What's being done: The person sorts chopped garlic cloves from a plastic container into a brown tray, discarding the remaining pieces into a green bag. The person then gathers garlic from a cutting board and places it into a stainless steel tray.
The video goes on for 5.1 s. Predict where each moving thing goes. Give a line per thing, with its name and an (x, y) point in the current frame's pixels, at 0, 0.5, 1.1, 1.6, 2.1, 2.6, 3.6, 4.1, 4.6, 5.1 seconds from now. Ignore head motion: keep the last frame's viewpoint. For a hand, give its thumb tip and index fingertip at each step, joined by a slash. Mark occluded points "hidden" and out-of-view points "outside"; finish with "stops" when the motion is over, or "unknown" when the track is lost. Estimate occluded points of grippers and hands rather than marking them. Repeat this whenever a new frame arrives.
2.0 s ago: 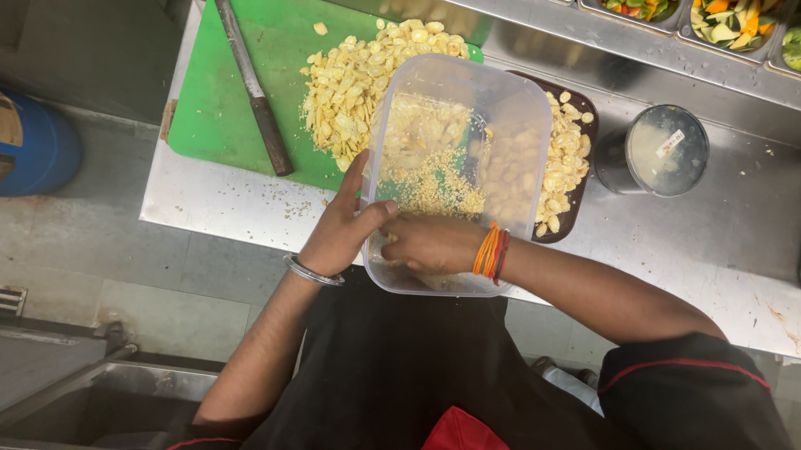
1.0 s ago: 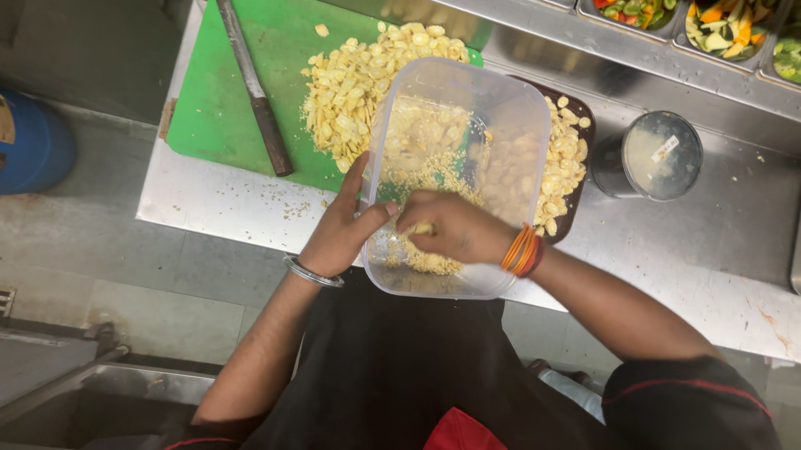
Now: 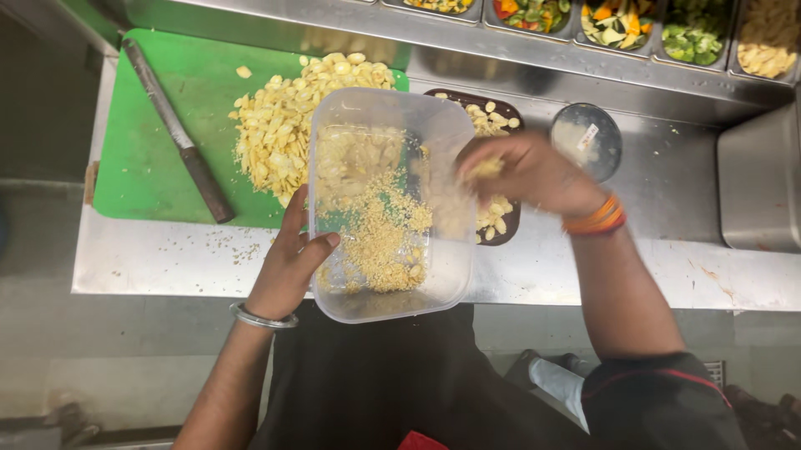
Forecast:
handful of garlic cloves: (486, 167) (509, 127) hidden hidden hidden hidden hidden hidden hidden hidden
pinch of garlic cloves: (414, 267) (414, 267) (414, 267) (405, 244) (396, 222) (390, 211) (382, 212) (390, 213) (398, 215) (408, 216)
right hand: (474, 186)/(462, 176) (513, 122)/(508, 120) (442, 231)/(431, 220) (404, 291)/(383, 280) (389, 241)/(382, 231) (380, 221)/(373, 215) (378, 224)/(373, 218) (355, 204)/(344, 198) (351, 223)/(346, 219) (394, 191)/(388, 196)

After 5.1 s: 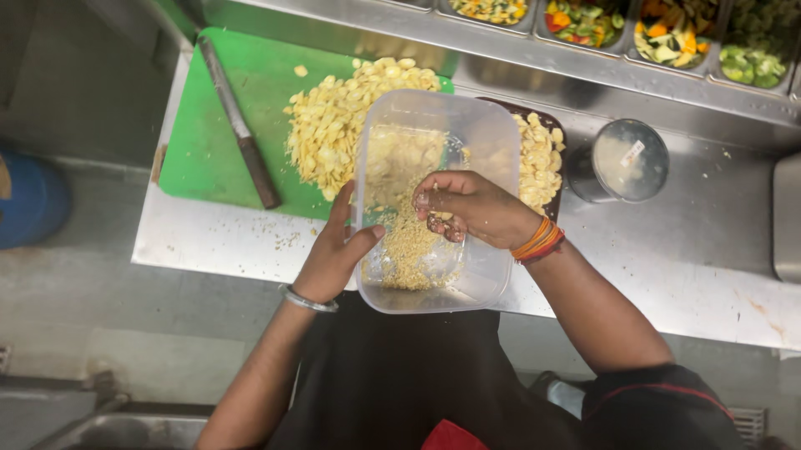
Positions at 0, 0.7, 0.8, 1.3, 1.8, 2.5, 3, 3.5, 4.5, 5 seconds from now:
clear plastic container: (437, 201) (427, 188) (424, 190) (423, 201) (484, 197) (606, 290) (662, 354) outside outside outside
pinch of garlic cloves: (439, 217) (543, 174) (556, 168) (623, 140) hidden hidden hidden hidden hidden hidden
left hand: (377, 232)/(349, 186) (356, 212)/(358, 178) (360, 211)/(358, 170) (357, 219)/(348, 169) (419, 225)/(401, 151) (521, 262)/(571, 202) (632, 304)/(642, 268) outside (728, 300)/(719, 300) outside
right hand: (427, 192)/(421, 197) (579, 133)/(575, 133) (589, 129)/(587, 131) (635, 118)/(632, 120) (525, 241)/(526, 218) (551, 298)/(569, 286) (666, 399)/(680, 397) (779, 422)/outside outside outside

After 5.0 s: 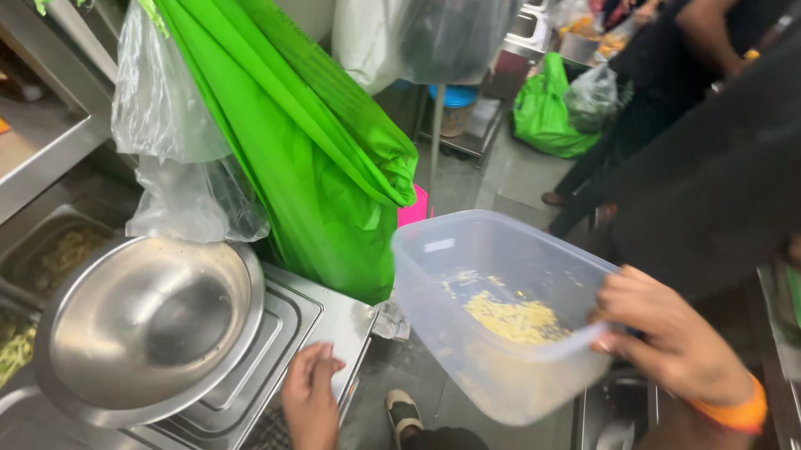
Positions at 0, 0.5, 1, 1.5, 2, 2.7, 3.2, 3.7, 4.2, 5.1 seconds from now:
clear plastic container: (507, 312) (602, 241) (620, 185) (509, 166) (492, 141) (490, 152) (530, 175) (491, 165) (474, 160) (487, 168)
large green bag with long handles: (307, 150) (307, 150) (370, 147) (456, 273) (449, 263) (485, 256) (477, 255) (446, 265) (511, 259) outside
left hand: (328, 360)/(328, 355) (431, 204)/(409, 193) (462, 274)/(452, 266) (503, 349)/(494, 339) (521, 311)/(489, 316) (555, 304)/(530, 296) (542, 282)/(511, 277) (522, 260)/(508, 248) (642, 236)/(633, 229) (612, 276)/(530, 329)
right hand: (595, 349)/(603, 330) (754, 237)/(741, 220) (690, 76)/(685, 71) (614, 67)/(584, 72) (592, 98)/(550, 104) (557, 116)/(526, 141) (582, 128)/(567, 149) (559, 114)/(547, 133) (544, 107)/(512, 127) (558, 103)/(526, 125)

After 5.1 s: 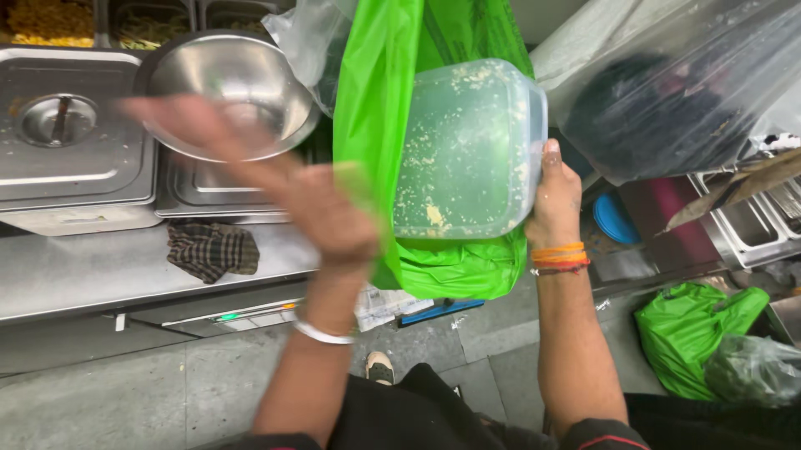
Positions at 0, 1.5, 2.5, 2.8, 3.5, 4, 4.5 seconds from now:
clear plastic container: (466, 150) (478, 165) (585, 236) (456, 241) (15, 359) outside (46, 393)
dark checked cloth: (213, 250) (213, 250) (213, 250) (213, 250) (213, 250) (213, 250) (240, 257)
left hand: (388, 146)/(294, 91) (439, 199)/(413, 137) (307, 246)/(319, 239) (226, 303)/(284, 241) outside outside outside
right hand: (552, 142)/(521, 147) (550, 152)/(523, 168) (666, 303)/(663, 297) (552, 377)/(565, 369) (355, 372)/(335, 351) (221, 299)/(235, 298) (219, 258)/(221, 248)

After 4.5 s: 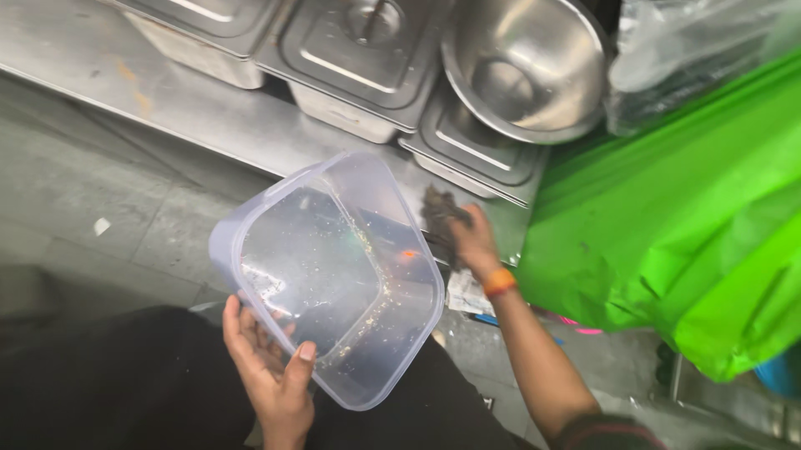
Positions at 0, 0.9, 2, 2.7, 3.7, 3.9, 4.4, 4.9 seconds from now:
clear plastic container: (329, 278) (662, 447) outside outside outside outside outside outside
dark checked cloth: (444, 219) (649, 376) (659, 418) hidden (600, 415) (592, 418) outside hidden
left hand: (311, 344)/(234, 303) outside/(619, 359) outside/(704, 393) outside/(687, 413) (631, 449)/(676, 394) outside/(688, 414) outside outside
right hand: (450, 219)/(454, 210) (644, 367)/(664, 352) (633, 424)/(646, 416) (623, 421)/(635, 420) (570, 417)/(577, 410) (560, 428)/(554, 416) outside outside/(613, 446)

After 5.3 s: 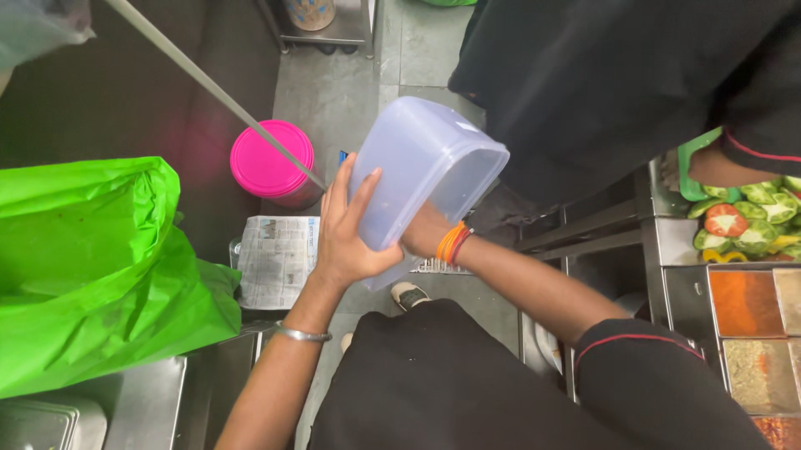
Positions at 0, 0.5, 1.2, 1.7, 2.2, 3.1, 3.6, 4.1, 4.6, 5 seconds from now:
clear plastic container: (423, 185) (444, 141) (414, 127) (375, 146) (370, 123) outside outside outside outside outside
dark checked cloth: hidden hidden (429, 219) (459, 228) (444, 257) (412, 316) outside hidden hidden hidden
left hand: (394, 240)/(378, 168) (413, 209)/(409, 139) (403, 192)/(394, 130) (374, 194)/(333, 145) (380, 193)/(336, 142) outside/(270, 434) outside outside outside outside
right hand: (393, 226)/(377, 206) (391, 203)/(382, 174) (449, 217)/(433, 211) (461, 223)/(451, 213) (376, 208)/(354, 179) (373, 304)/(370, 309) outside outside outside outside

